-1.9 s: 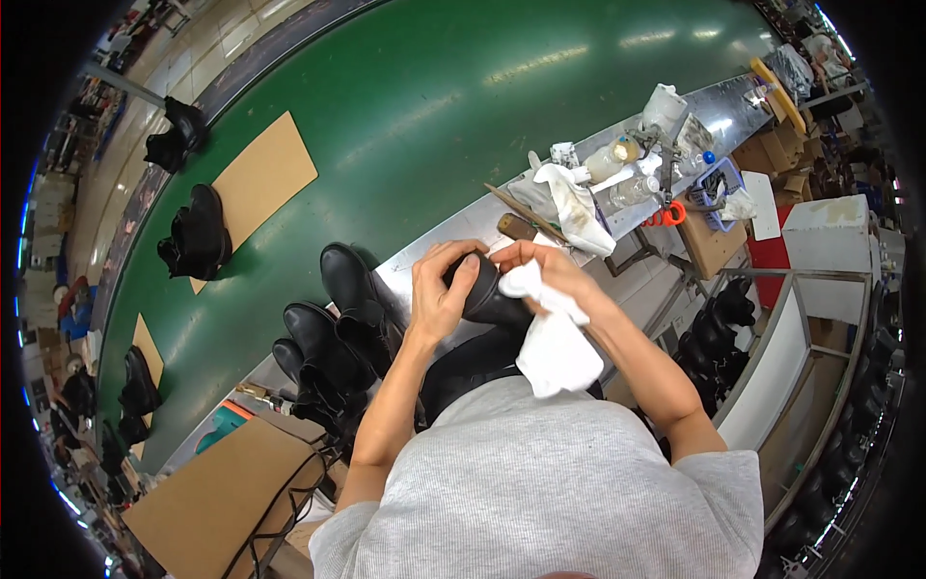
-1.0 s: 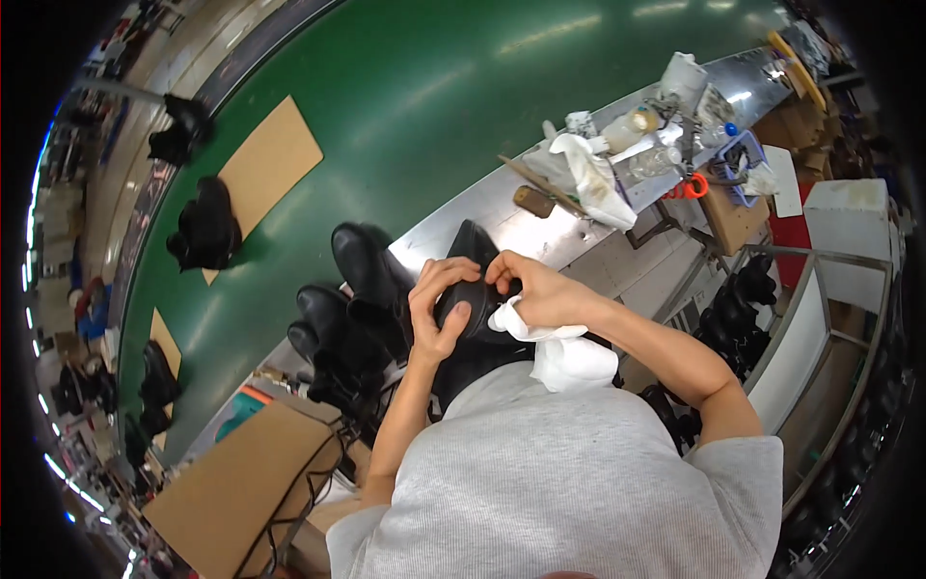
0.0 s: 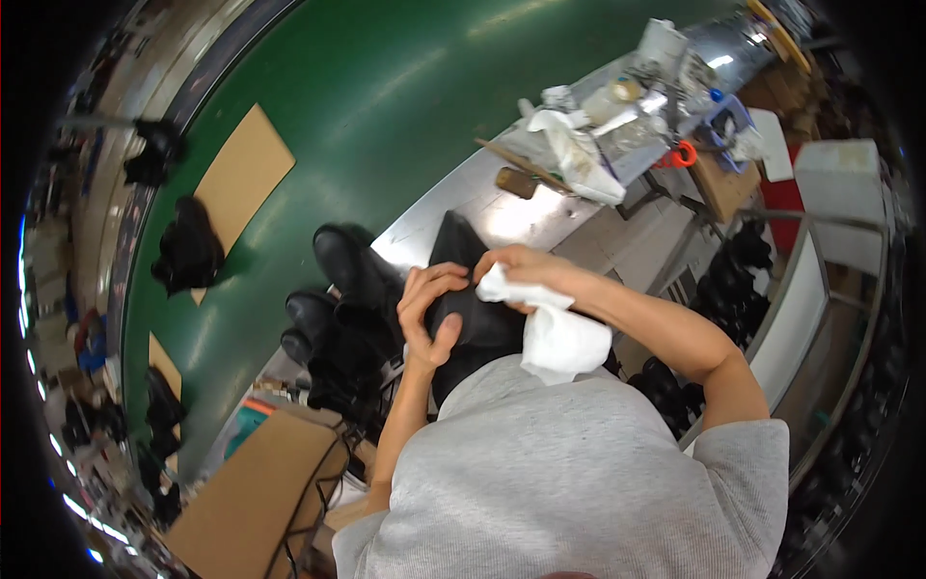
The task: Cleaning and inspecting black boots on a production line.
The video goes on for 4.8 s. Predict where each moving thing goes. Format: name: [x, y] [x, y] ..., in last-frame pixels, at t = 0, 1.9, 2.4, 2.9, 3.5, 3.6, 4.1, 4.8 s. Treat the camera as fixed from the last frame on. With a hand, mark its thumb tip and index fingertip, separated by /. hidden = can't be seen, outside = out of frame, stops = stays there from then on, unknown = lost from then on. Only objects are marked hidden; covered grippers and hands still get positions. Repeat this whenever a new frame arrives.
black leather ankle boot: [466, 289] [458, 266] [451, 280] [462, 279] [493, 265] [495, 242] [466, 268] [471, 271]
white wiping cloth: [556, 330] [525, 296] [521, 305] [541, 309] [568, 265] [596, 250] [561, 327] [556, 329]
left hand: [466, 317]/[461, 285] [447, 293]/[463, 281] [445, 303]/[449, 277] [478, 296]/[478, 269] [465, 269]/[466, 244] [453, 246]/[459, 218] [453, 281]/[457, 247] [468, 293]/[471, 257]
right hand: [501, 288]/[483, 281] [478, 285]/[456, 269] [474, 275]/[459, 265] [482, 284]/[467, 266] [538, 189]/[510, 206] [554, 174]/[526, 190] [491, 284]/[490, 282] [498, 292]/[508, 292]

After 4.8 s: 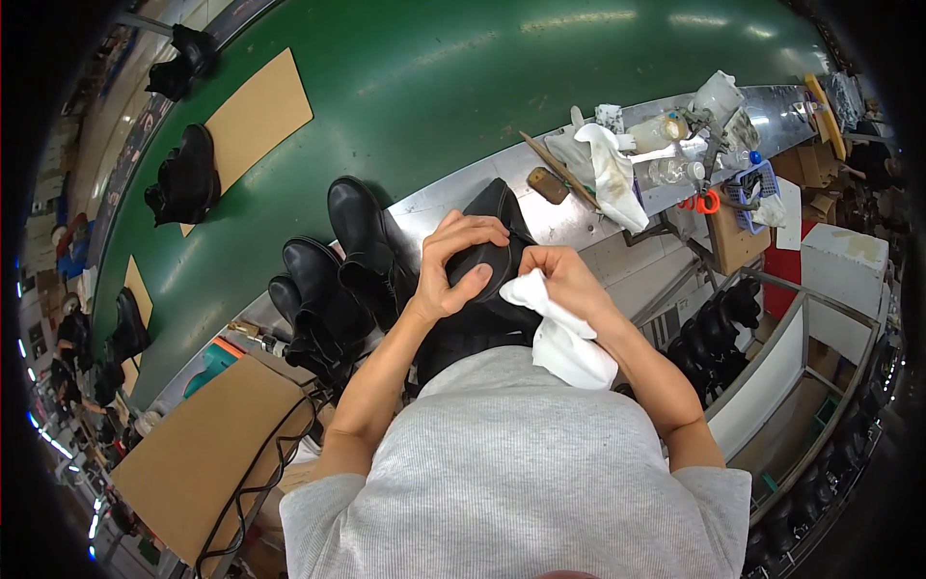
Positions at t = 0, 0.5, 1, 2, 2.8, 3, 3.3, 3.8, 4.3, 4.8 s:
black leather ankle boot: [495, 258] [499, 257] [524, 173] [521, 151] [501, 153] [480, 130] [468, 116] [461, 191] [474, 247] [479, 260]
white wiping cloth: [561, 336] [566, 315] [612, 275] [587, 181] [554, 164] [635, 199] [579, 255] [580, 272] [551, 309] [556, 326]
left hand: [489, 279]/[500, 245] [489, 281]/[500, 248] [460, 169]/[465, 161] [473, 129]/[470, 131] [426, 147]/[435, 143] [443, 175]/[422, 161] [479, 184]/[429, 165] [482, 237]/[469, 195] [474, 256]/[478, 235] [472, 258]/[478, 242]
right hand: [515, 285]/[525, 288] [539, 253]/[534, 267] [596, 198]/[603, 172] [589, 166]/[567, 138] [568, 161]/[553, 131] [659, 159]/[651, 131] [567, 186]/[560, 176] [518, 240]/[523, 225] [497, 277]/[510, 272] [498, 281]/[511, 281]

